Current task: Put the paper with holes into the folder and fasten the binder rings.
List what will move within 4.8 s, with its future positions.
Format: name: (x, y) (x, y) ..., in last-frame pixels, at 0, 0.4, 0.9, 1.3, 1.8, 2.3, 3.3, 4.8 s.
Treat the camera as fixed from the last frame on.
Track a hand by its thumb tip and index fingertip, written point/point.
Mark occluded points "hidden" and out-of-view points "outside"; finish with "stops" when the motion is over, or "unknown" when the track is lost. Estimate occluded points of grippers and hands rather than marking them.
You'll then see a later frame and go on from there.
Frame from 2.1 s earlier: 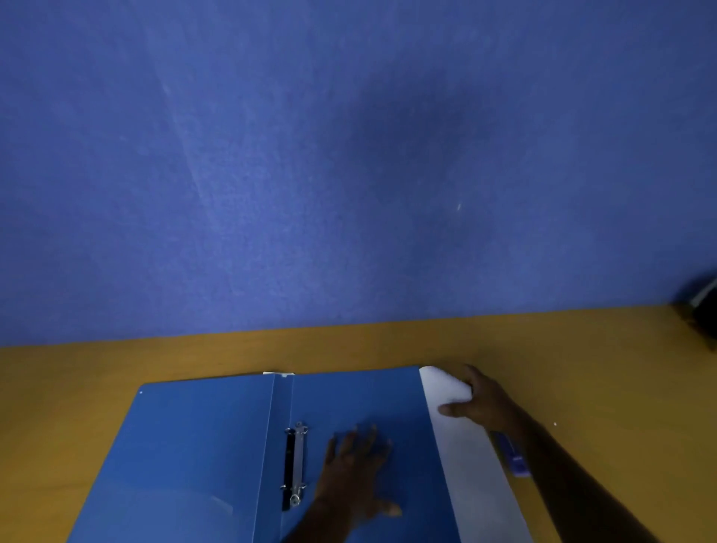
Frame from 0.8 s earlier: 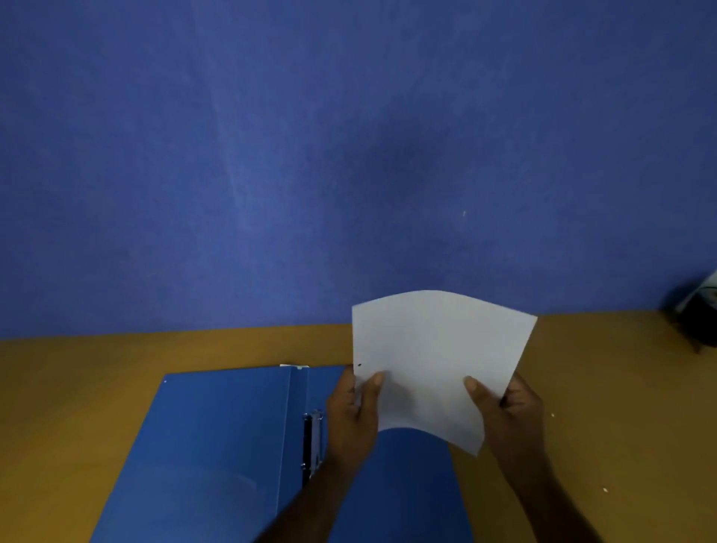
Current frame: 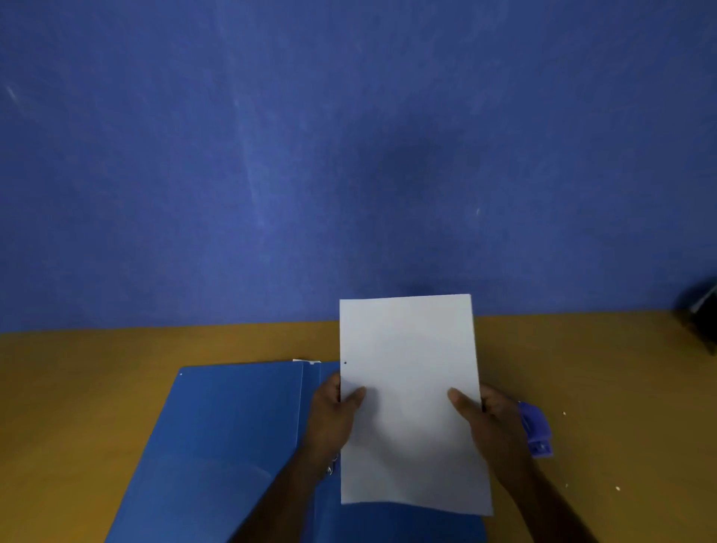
stack of white punched paper: (411, 401) (386, 429) (384, 436) (389, 436) (393, 435) (398, 439) (385, 444) (384, 441)
left hand: (364, 388)/(363, 381) (324, 421)/(332, 423) (326, 422)/(320, 435) (328, 422)/(320, 432) (332, 426)/(326, 436) (340, 436)/(333, 438) (328, 421)/(309, 413) (321, 463)/(321, 404)
right hand: (452, 391)/(450, 397) (414, 403)/(420, 419) (408, 405)/(411, 419) (412, 406)/(416, 419) (413, 405)/(416, 415) (421, 413)/(426, 422) (338, 457)/(355, 398) (328, 454)/(332, 399)

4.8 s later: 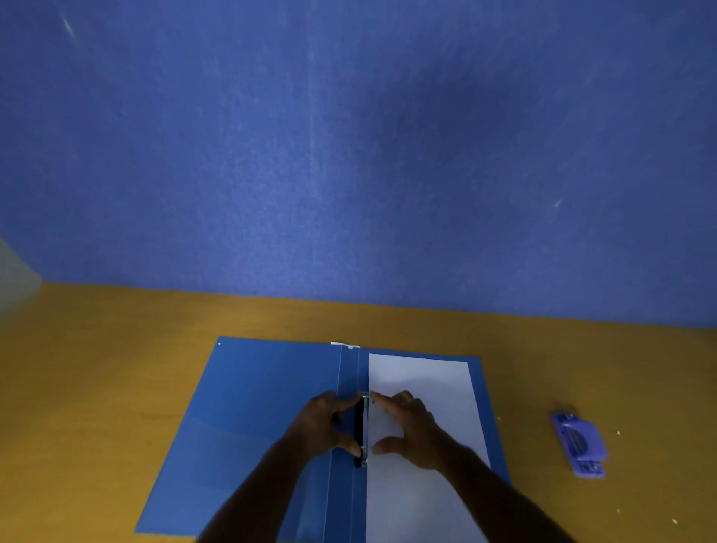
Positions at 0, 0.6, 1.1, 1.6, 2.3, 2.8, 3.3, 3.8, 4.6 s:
black binder clamp bar: (358, 431) (359, 432) (358, 433) (363, 429) (373, 432) (372, 431) (373, 423) stops
left hand: (360, 454)/(360, 393) (366, 418)/(354, 416) (366, 424)/(347, 420) (368, 422)/(361, 414) (375, 424)/(363, 413) (373, 418)/(365, 390) (384, 472)/(378, 403) (381, 473)/(375, 400) (376, 469)/(371, 391)
right hand: (368, 447)/(373, 390) (376, 454)/(384, 391) (380, 454)/(385, 392) (377, 454)/(385, 390) (371, 476)/(379, 388) (369, 468)/(376, 391) (373, 460)/(375, 397) stops

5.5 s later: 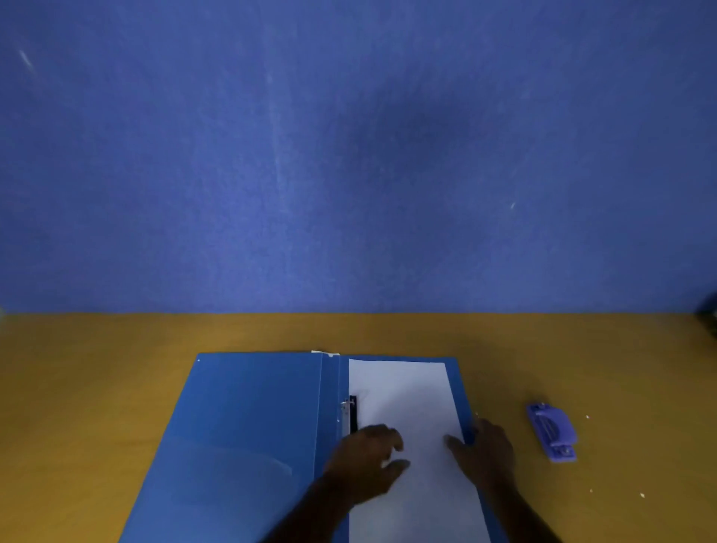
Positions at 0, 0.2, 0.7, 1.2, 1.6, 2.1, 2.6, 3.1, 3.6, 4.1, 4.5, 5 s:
stack of white punched paper: (406, 444) (407, 445) (403, 442) (401, 445) (403, 446) (413, 447) (386, 442) (361, 443) (372, 441) (389, 444) (383, 449) (367, 443)
left hand: (411, 460)/(401, 447) (439, 463)/(434, 449) (445, 428)/(446, 448) (441, 433)/(447, 452) (440, 434)/(433, 442) (428, 433)/(414, 445) (328, 423)/(310, 402) (274, 437)/(249, 417) (302, 426)/(288, 428) (345, 419)/(347, 416) (355, 398)/(355, 422) (293, 420)/(281, 409)
right hand: (444, 434)/(470, 426) (441, 433)/(458, 441) (450, 435)/(433, 444) (446, 447)/(439, 459) (470, 457)/(458, 442) (455, 446)/(464, 464) (450, 453)/(466, 447) (450, 452)/(465, 446) (457, 449)/(463, 448) (438, 429)/(444, 442) (348, 429)/(348, 431) (422, 451)/(436, 444)

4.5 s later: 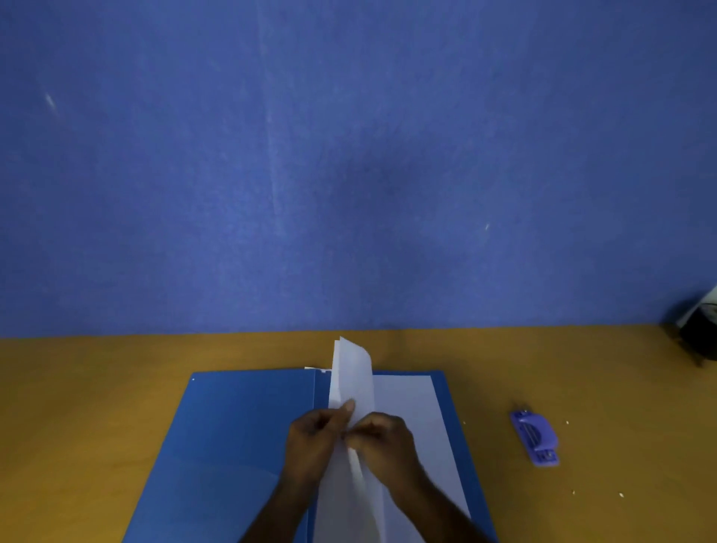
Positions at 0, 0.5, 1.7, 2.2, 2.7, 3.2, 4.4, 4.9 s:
stack of white punched paper: (376, 450) (361, 451) (359, 451) (379, 449) (389, 447) (375, 447) (360, 450) (356, 442)
left hand: (349, 406)/(349, 429) (289, 432)/(277, 422) (286, 438)/(263, 413) (341, 434)/(338, 432) (369, 411)/(369, 438) (342, 430)/(328, 412) (284, 444)/(292, 435) (344, 398)/(340, 427)
right hand: (343, 436)/(343, 438) (414, 459)/(427, 452) (440, 452)/(453, 446) (446, 451)/(446, 457) (403, 431)/(402, 421) (379, 438)/(379, 428) (433, 448)/(454, 465) (363, 423)/(378, 442)

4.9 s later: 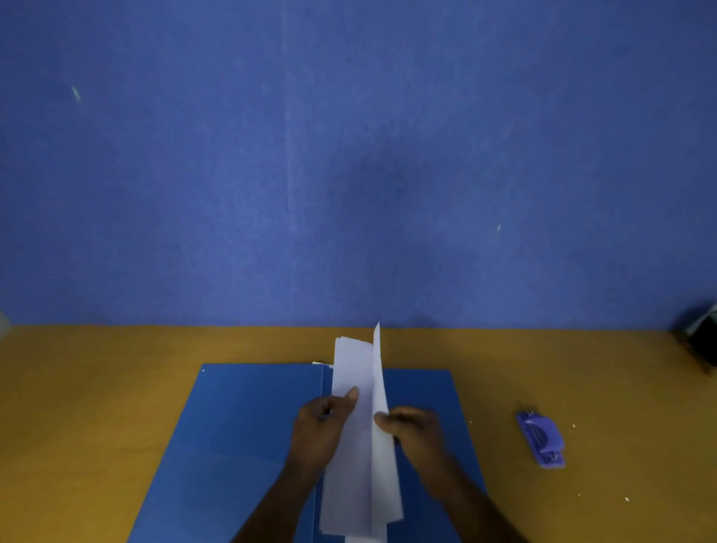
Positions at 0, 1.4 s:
left hand: (354, 393)/(349, 422) (368, 416)/(367, 394)
right hand: (372, 418)/(387, 437) (408, 406)/(404, 413)

